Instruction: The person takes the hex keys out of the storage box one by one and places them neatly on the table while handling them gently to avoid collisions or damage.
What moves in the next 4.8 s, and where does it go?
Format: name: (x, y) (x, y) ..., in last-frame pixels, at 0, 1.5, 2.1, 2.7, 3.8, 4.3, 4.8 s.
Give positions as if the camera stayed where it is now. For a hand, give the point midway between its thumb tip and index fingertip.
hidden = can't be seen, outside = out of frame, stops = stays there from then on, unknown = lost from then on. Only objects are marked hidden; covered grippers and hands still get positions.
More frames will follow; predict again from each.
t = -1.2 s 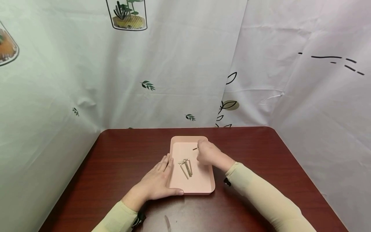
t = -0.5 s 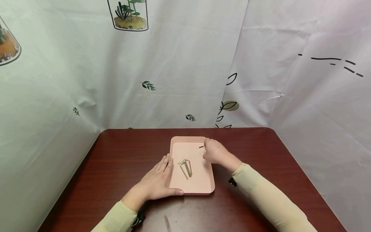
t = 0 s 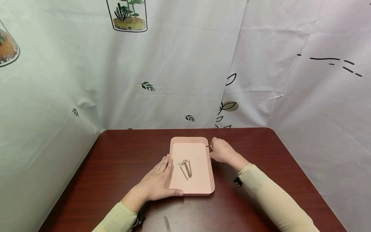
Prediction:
brass L-shaped hex key: (210, 147) (225, 149) stops
right hand: (211, 152) (226, 155) stops

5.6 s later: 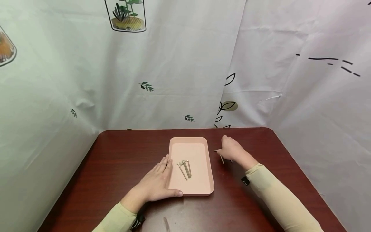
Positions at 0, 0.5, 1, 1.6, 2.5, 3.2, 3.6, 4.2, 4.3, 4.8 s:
right hand: (221, 149) (213, 149) (206, 150) (197, 152) (192, 159) (188, 162) (187, 164) stops

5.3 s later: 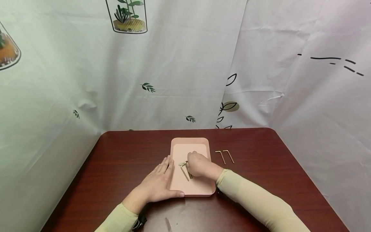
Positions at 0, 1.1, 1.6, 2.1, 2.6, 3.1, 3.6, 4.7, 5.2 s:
brass L-shaped hex key: (188, 164) (188, 164) (188, 164) (188, 163) (189, 163) (191, 161) (192, 159) (196, 156) (200, 154)
right hand: (189, 167) (189, 167) (189, 167) (189, 168) (191, 165) (192, 165) (193, 163) (197, 161) (200, 160)

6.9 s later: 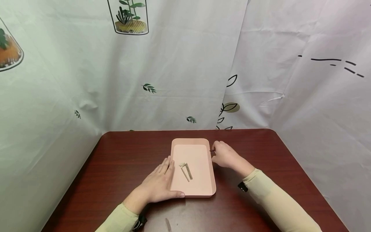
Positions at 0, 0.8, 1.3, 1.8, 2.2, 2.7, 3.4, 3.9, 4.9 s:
brass L-shaped hex key: (213, 151) (220, 152) (225, 151) (230, 151) (233, 151) stops
right hand: (213, 156) (221, 156) (225, 155) (229, 154) (232, 153) (235, 153) stops

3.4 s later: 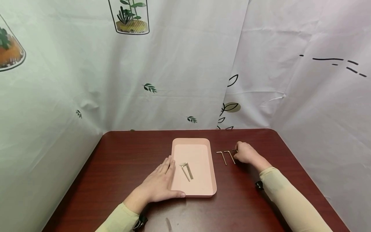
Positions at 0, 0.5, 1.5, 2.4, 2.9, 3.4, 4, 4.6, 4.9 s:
right hand: (236, 154) (235, 154) (236, 156) (235, 154) (227, 149) (221, 149) (214, 149) (209, 152) (205, 153)

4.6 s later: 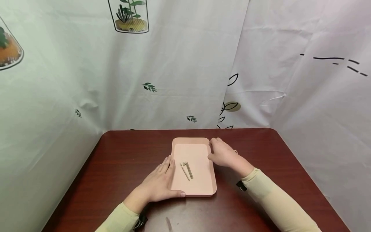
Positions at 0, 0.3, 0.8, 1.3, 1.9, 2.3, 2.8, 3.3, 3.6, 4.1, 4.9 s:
right hand: (209, 151) (205, 152) (200, 153) (196, 155) (192, 158) (190, 161) (187, 164) (187, 167) (187, 170) stops

